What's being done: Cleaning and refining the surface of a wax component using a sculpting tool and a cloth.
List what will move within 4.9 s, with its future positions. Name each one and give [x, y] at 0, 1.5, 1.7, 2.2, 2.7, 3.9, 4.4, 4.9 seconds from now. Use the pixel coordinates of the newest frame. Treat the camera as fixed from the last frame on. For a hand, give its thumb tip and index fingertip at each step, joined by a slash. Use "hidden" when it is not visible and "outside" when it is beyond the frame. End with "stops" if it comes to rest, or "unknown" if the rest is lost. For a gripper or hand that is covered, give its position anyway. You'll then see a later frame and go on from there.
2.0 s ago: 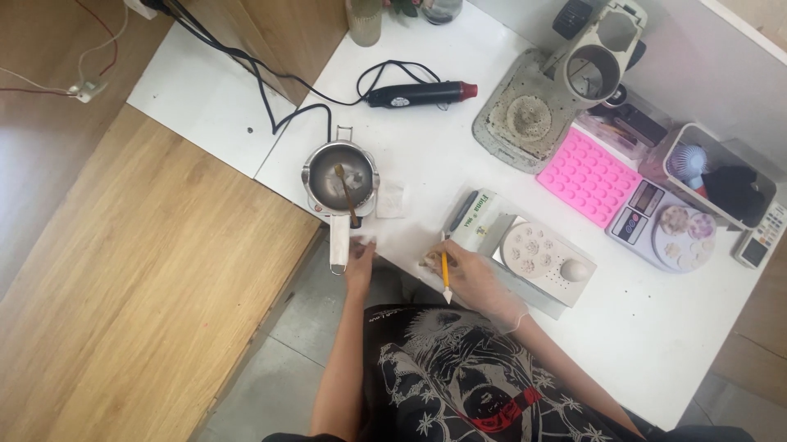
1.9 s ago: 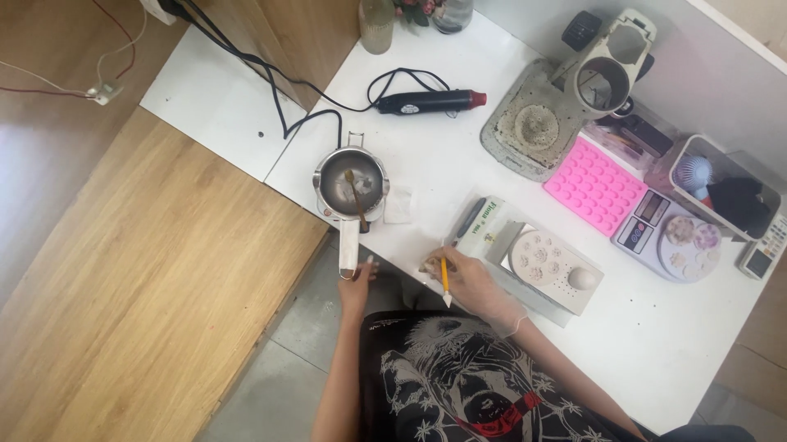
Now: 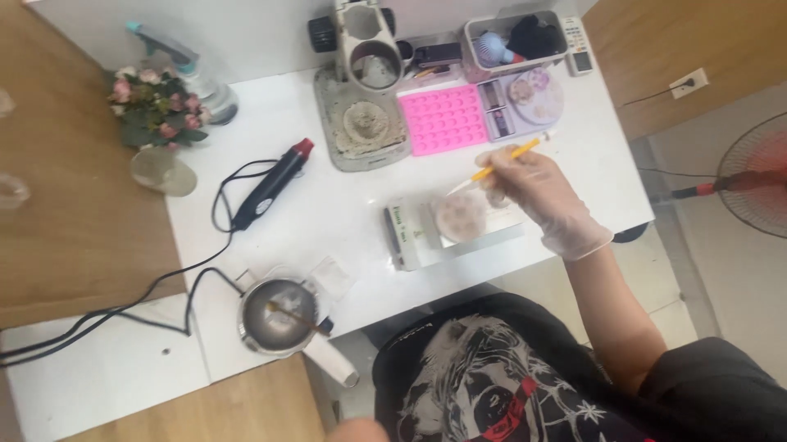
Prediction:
yellow sculpting tool with white tips: [502, 162] [570, 139] [583, 148] [588, 169] [504, 210] [523, 186] [510, 218] [432, 281]
white folded tissue cloth: [332, 277] [332, 277] [332, 277] [332, 277] [306, 302] [345, 302] [378, 277] [408, 282]
small round white wax piece: [480, 207] [480, 207] [480, 207] [480, 207] [479, 224] [492, 204] [478, 234] [420, 280]
left hand: [408, 434]/outside [526, 226]/[501, 187] [525, 227]/[501, 187] [480, 234]/[461, 216] [333, 300]/[317, 302] [349, 308]/[345, 296] [379, 276]/[377, 264] [415, 290]/[409, 271]
right hand: [496, 153]/[479, 167] [566, 128]/[564, 153] [581, 134]/[578, 163] [585, 160]/[573, 180] [498, 242]/[494, 204] [508, 205]/[493, 186] [493, 248]/[489, 203] [427, 309]/[407, 268]

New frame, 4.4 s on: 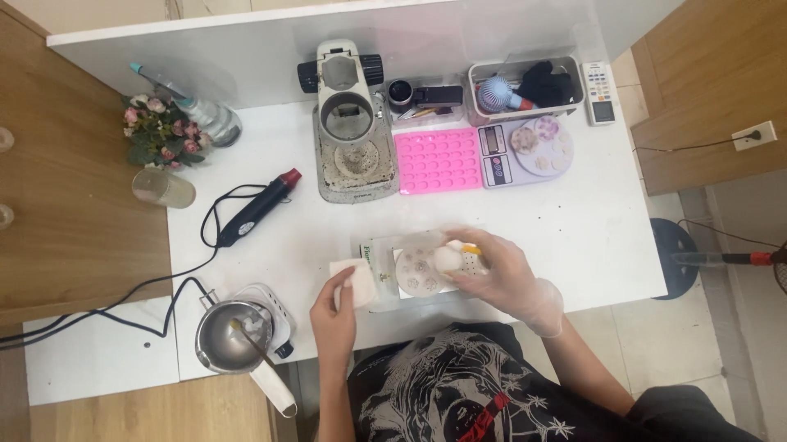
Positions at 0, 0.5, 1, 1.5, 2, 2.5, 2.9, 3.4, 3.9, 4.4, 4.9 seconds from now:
yellow sculpting tool with white tips: [471, 249] [368, 299] [284, 357] [284, 334] [265, 352] [278, 344] [293, 364] [300, 369] [289, 365] [282, 365] [289, 355]
white folded tissue cloth: [353, 281] [374, 293] [341, 337] [270, 360] [280, 359] [283, 355] [281, 350] [277, 352] [272, 351] [267, 349] [272, 345]
small round white wax piece: [448, 258] [395, 285] [345, 310] [299, 333] [300, 331] [301, 330] [302, 332] [301, 339] [299, 342] [299, 343] [306, 340]
left hand: [347, 281]/[350, 268] [369, 303]/[372, 283] [305, 342]/[320, 325] [220, 382]/[241, 354] [233, 374]/[242, 351] [243, 370]/[247, 348] [249, 367]/[248, 346] [253, 370]/[246, 350] [254, 371]/[244, 350] [257, 372]/[238, 351] [267, 371]/[247, 350]
right hand: [450, 276]/[451, 231] [361, 324]/[342, 283] [293, 395]/[265, 352] [262, 334]/[260, 333] [242, 354]/[247, 351] [253, 346]/[262, 341] [270, 366]/[280, 359] [274, 373]/[268, 370] [262, 367]/[258, 366] [259, 369]/[259, 367] [266, 359]/[272, 356]

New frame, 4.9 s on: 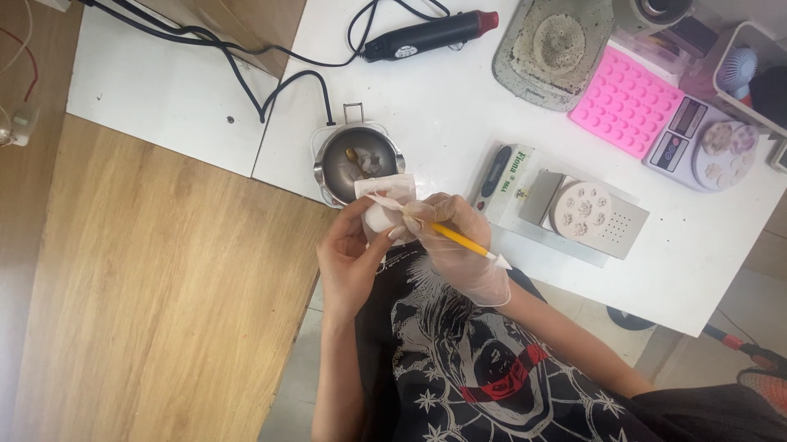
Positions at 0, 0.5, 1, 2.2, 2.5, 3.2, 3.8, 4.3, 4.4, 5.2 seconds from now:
yellow sculpting tool with white tips: [448, 232] [451, 209] [441, 198] [478, 264] [481, 279] [468, 274] [481, 305] [487, 295] [493, 299] [504, 299]
white folded tissue cloth: [387, 205] [385, 215] [374, 222] [391, 235] [395, 247] [389, 229] [403, 241] [413, 237] [415, 236] [414, 228]
small round white wax piece: [381, 217] [375, 217] [365, 220] [376, 241] [381, 247] [384, 236] [384, 231] [402, 236] [406, 237] [413, 247]
left hand: [392, 232]/[376, 197] [385, 228]/[374, 197] [377, 231]/[366, 200] [378, 259]/[374, 221] [380, 264]/[385, 227] [389, 258]/[386, 213] [357, 213]/[399, 207] [371, 216]/[412, 209] [378, 221]/[412, 211] [396, 235]/[414, 208]
right hand: [415, 221]/[425, 222] [416, 201]/[420, 203] [410, 191]/[419, 194] [425, 264]/[434, 253] [428, 275]/[435, 265] [416, 269]/[428, 254] [434, 304]/[435, 271] [441, 286]/[441, 256] [446, 290]/[448, 261] [451, 287]/[463, 268]

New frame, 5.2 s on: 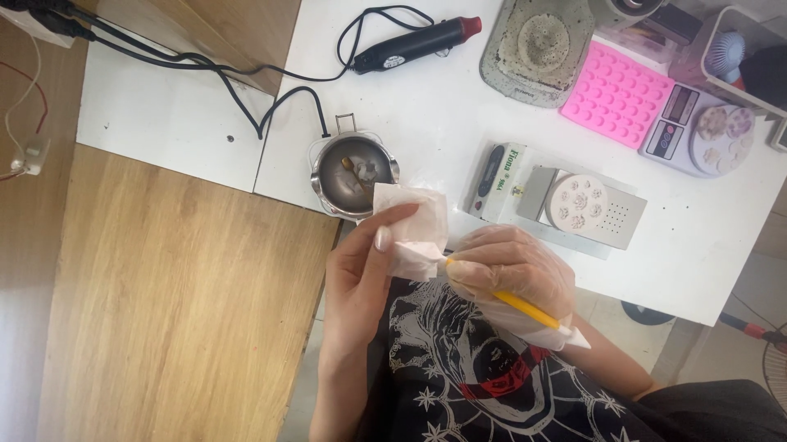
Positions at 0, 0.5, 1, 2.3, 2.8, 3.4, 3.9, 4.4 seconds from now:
yellow sculpting tool with white tips: [502, 295] [503, 294] [489, 279] [441, 253] [442, 254] [446, 249] [467, 264] [451, 251]
white folded tissue cloth: [411, 228] [404, 229] [397, 216] [364, 217] [366, 217] [373, 218] [381, 215] [372, 210]
small round white wax piece: [411, 247] [409, 242] [401, 227] [371, 228] [372, 226] [377, 229] [387, 227] [383, 223]
left hand: [392, 236]/[409, 208] [416, 262]/[410, 217] [411, 248]/[399, 200] [383, 242]/[369, 204] [383, 240]/[368, 203] [391, 242]/[378, 208] stops
right hand: [449, 285]/[459, 266] [447, 279]/[464, 268] [435, 272]/[453, 255] [401, 251]/[401, 239] [401, 252]/[402, 236] [408, 245]/[406, 231] [418, 259]/[428, 241] [403, 247]/[408, 231]

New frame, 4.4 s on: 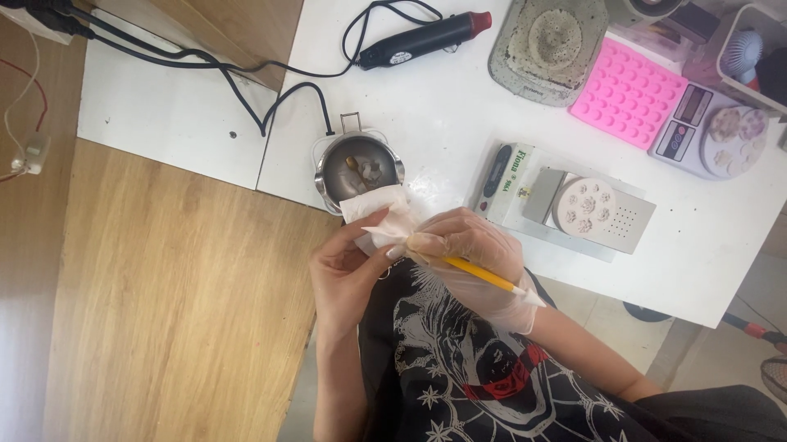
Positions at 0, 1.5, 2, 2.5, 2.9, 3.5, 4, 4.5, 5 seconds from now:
yellow sculpting tool with white tips: [459, 263] [469, 273] [482, 286] [498, 283] [491, 238] [501, 229] [496, 219] [526, 268] [523, 267]
white folded tissue cloth: [378, 216] [388, 210] [392, 213] [397, 218] [380, 213] [394, 216] [401, 215] [400, 224] [415, 226]
small round white wax piece: [389, 230] [399, 230] [396, 237] [401, 238] [401, 220] [424, 222] [421, 214] [395, 233] [411, 229]
left hand: [397, 248]/[384, 212] [366, 227]/[381, 199] [399, 268]/[395, 213] [417, 261]/[402, 212] [413, 239]/[390, 200] [439, 246]/[400, 193] [424, 235]/[400, 192] [409, 247]/[389, 208] [418, 251]/[401, 200]
right hand: [410, 257]/[416, 243] [421, 264]/[431, 250] [431, 277]/[441, 262] [447, 270]/[454, 259] [439, 239]/[449, 203] [455, 218]/[459, 203] [446, 208]/[449, 194] [484, 251]/[471, 247] [469, 262]/[471, 255]

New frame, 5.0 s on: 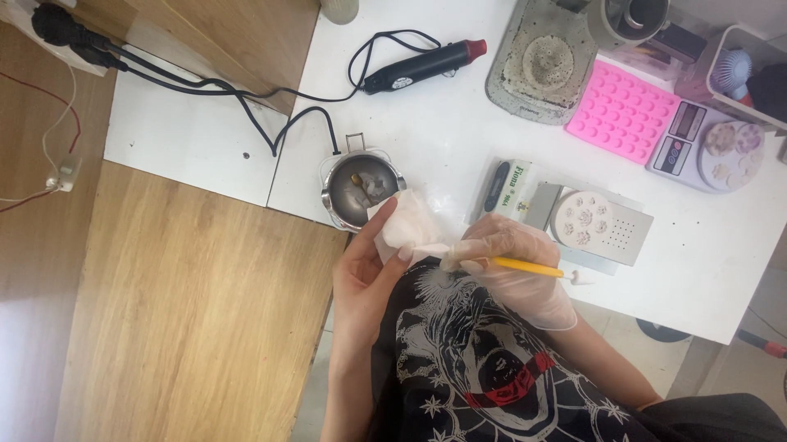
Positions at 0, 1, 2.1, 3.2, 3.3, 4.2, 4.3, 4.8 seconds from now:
yellow sculpting tool with white tips: [507, 263] [493, 272] [502, 283] [477, 281] [481, 283] [479, 272] [477, 269] [478, 265]
white folded tissue cloth: [406, 227] [400, 232] [400, 232] [389, 226] [391, 229] [390, 228] [389, 228] [389, 219]
left hand: [409, 251]/[393, 203] [416, 261]/[404, 223] [405, 258]/[392, 220] [405, 256]/[388, 217] [406, 258]/[391, 221] [408, 262]/[391, 226] [407, 260]/[391, 225] [411, 251]/[385, 209]
right hand: [457, 259]/[457, 252] [442, 264]/[457, 253] [445, 277]/[456, 263] [427, 269]/[435, 255] [432, 270]/[441, 259] [433, 260]/[439, 250] [432, 257]/[438, 247] [455, 271]/[439, 262]

